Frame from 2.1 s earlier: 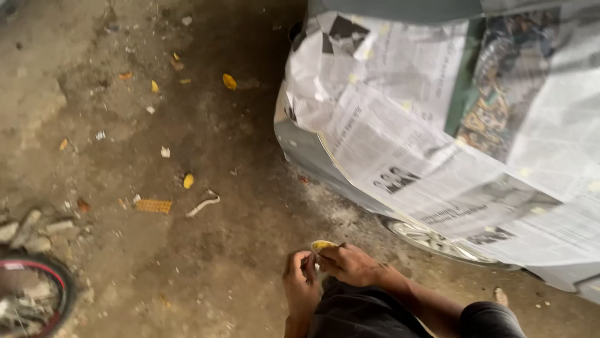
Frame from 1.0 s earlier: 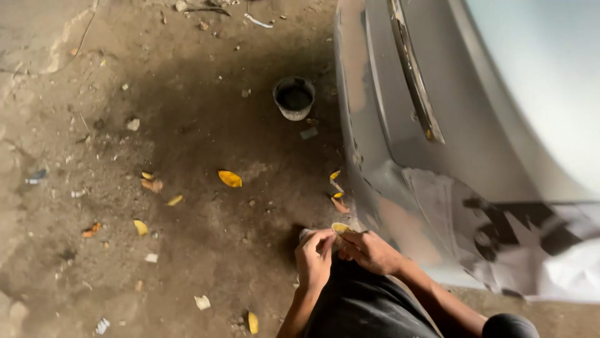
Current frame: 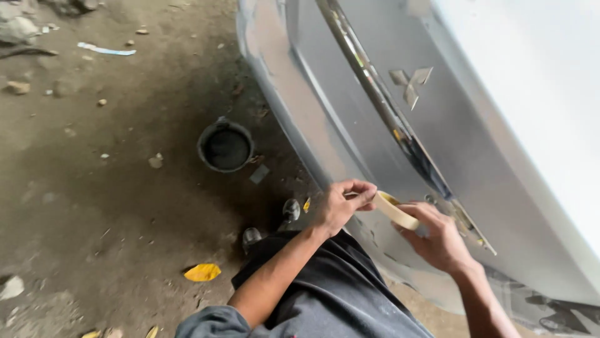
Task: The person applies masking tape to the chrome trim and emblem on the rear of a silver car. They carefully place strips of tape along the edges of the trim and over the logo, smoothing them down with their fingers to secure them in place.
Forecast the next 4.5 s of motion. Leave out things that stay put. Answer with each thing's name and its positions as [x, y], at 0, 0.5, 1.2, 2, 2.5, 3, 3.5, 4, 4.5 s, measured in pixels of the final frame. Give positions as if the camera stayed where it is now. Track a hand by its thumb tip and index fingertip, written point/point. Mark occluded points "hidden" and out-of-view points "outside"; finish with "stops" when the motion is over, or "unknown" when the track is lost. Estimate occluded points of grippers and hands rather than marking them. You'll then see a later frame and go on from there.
roll of masking tape: [395, 210] [459, 103] [462, 52] [456, 32] [458, 25] [487, 41] [424, 28] [465, 28] [483, 45]
left hand: [371, 189]/[374, 188] [399, 113]/[404, 112] [408, 93]/[397, 98] [418, 84]/[405, 90] [398, 72]/[405, 78] [411, 87]/[415, 73] [407, 73]/[412, 64] [411, 82]/[417, 60] [421, 69]/[419, 58]
right hand: [398, 228]/[399, 209] [453, 107]/[445, 96] [454, 55]/[447, 57] [443, 37]/[437, 41] [446, 32]/[435, 34] [477, 42]/[461, 52] [420, 22]/[415, 38] [450, 28]/[451, 43] [469, 44]/[462, 56]

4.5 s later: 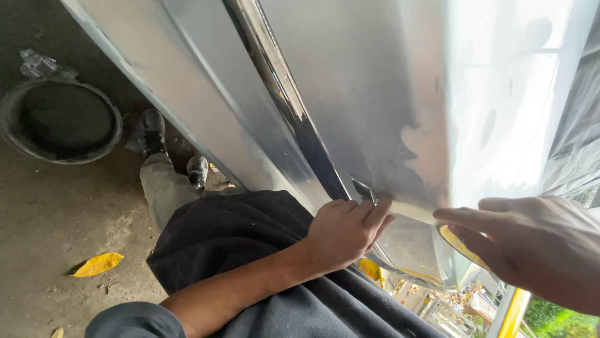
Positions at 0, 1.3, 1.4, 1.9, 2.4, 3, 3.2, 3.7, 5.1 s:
roll of masking tape: [467, 246] [448, 268] [447, 269] [425, 269] [394, 263] [376, 250] [378, 251] [381, 249] [366, 233]
left hand: [390, 224]/[388, 201] [388, 229]/[401, 208] [393, 231]/[409, 208] [394, 228]/[410, 217] [394, 228]/[412, 224] [390, 227]/[407, 217] [392, 228]/[409, 219] [374, 221]/[388, 204] [360, 226]/[379, 218]
right hand: [453, 237]/[436, 217] [440, 258]/[418, 240] [438, 258]/[417, 242] [428, 259]/[411, 235] [399, 257]/[401, 229] [385, 242]/[387, 216] [386, 243]/[389, 216] [388, 242]/[393, 219] [382, 229]/[384, 208]

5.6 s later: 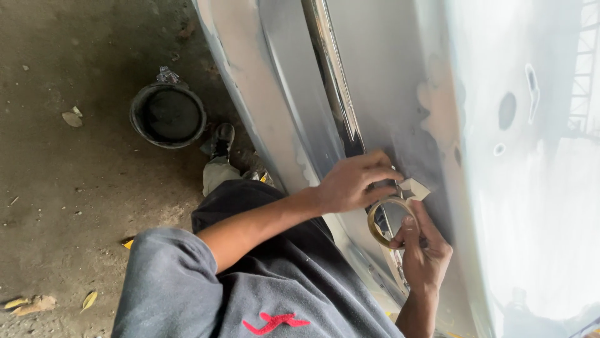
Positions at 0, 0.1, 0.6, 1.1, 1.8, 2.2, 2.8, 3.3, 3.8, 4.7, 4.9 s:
roll of masking tape: [393, 223] [393, 224] [391, 223] [397, 229] [393, 230] [390, 221] [397, 226] [390, 238] [379, 234] [389, 243] [387, 240]
left hand: [393, 196]/[400, 179] [398, 197]/[404, 183] [416, 184]/[413, 177] [420, 196]/[424, 188] [408, 186]/[412, 181] [413, 189]/[412, 186] [409, 186]/[409, 183] [408, 189]/[404, 188] [411, 192]/[408, 189] stops
right hand: [409, 219]/[414, 204] [408, 219]/[413, 203] [411, 216]/[416, 194] [407, 221]/[419, 201] [402, 222]/[416, 203] [391, 224]/[409, 206] [394, 223]/[414, 206] [394, 227]/[410, 209] [391, 221]/[405, 200] [393, 231]/[412, 209] [392, 228]/[412, 205]

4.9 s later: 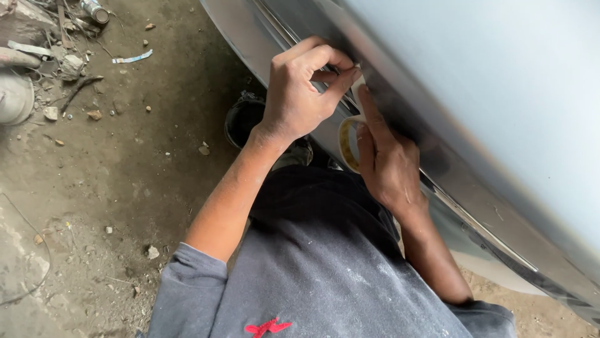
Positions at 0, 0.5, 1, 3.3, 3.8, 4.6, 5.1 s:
roll of masking tape: [354, 144] [345, 143] [335, 137] [315, 109] [315, 109] [294, 185] [302, 195]
left hand: [355, 69]/[348, 66] [357, 77]/[348, 69] [357, 69]/[350, 65] [367, 61]/[356, 28] [364, 46]/[369, 20] [335, 54]/[329, 37] [334, 55]/[324, 43]
right hand: [363, 128]/[366, 87] [354, 130]/[365, 87] [352, 123]/[361, 86] [345, 86]/[356, 73] [347, 74]/[345, 60] [306, 161]/[312, 155] [301, 170]/[302, 159]

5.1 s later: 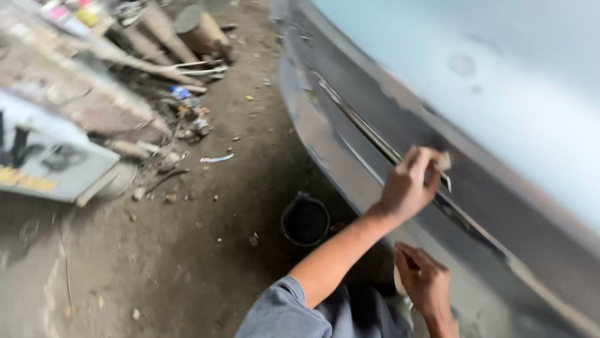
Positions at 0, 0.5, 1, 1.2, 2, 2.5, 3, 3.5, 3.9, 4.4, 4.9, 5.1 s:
roll of masking tape: [401, 278] [451, 242] [508, 202] [498, 217] [488, 164] [492, 167] [489, 167] [489, 166] [497, 163] [493, 159] [493, 166] [487, 167]
left hand: [439, 165]/[435, 157] [449, 186]/[445, 182] [456, 185]/[457, 177] [451, 180]/[449, 169] [442, 174]/[444, 165] [445, 176]/[445, 167] [444, 174]/[443, 172] [441, 176]/[435, 178] [459, 196]/[444, 176] [508, 197]/[464, 159] [510, 205]/[447, 167] [508, 202]/[462, 158]
right hand: [400, 254]/[400, 244] [468, 222]/[460, 216] [481, 195]/[473, 185] [462, 207]/[445, 193] [477, 135]/[470, 127] [478, 140]/[471, 131] [477, 142]/[468, 131] [477, 137]/[471, 131] [490, 123]/[482, 119] [489, 119]/[477, 113] [482, 130]/[472, 128] [476, 134]/[464, 131]

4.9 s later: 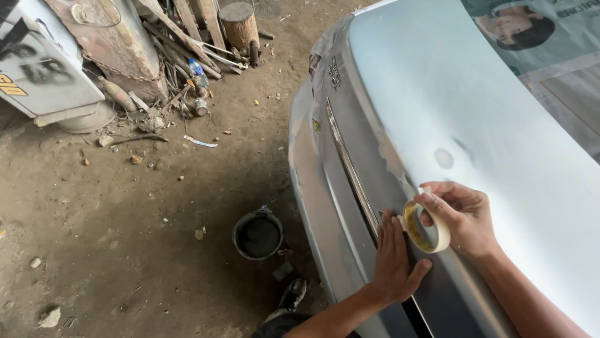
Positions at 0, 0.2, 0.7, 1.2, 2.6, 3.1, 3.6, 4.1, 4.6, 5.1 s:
roll of masking tape: [426, 225] [422, 225] [421, 226] [422, 222] hidden hidden [398, 228] [388, 228] [375, 307] [399, 315]
left hand: [428, 262]/[396, 218] [427, 257]/[408, 215] [415, 253]/[386, 220] [423, 261]/[395, 225] unknown
right hand: [428, 197]/[421, 193] [422, 197]/[415, 193] [416, 198]/[410, 196] [416, 194]/[410, 191] unknown

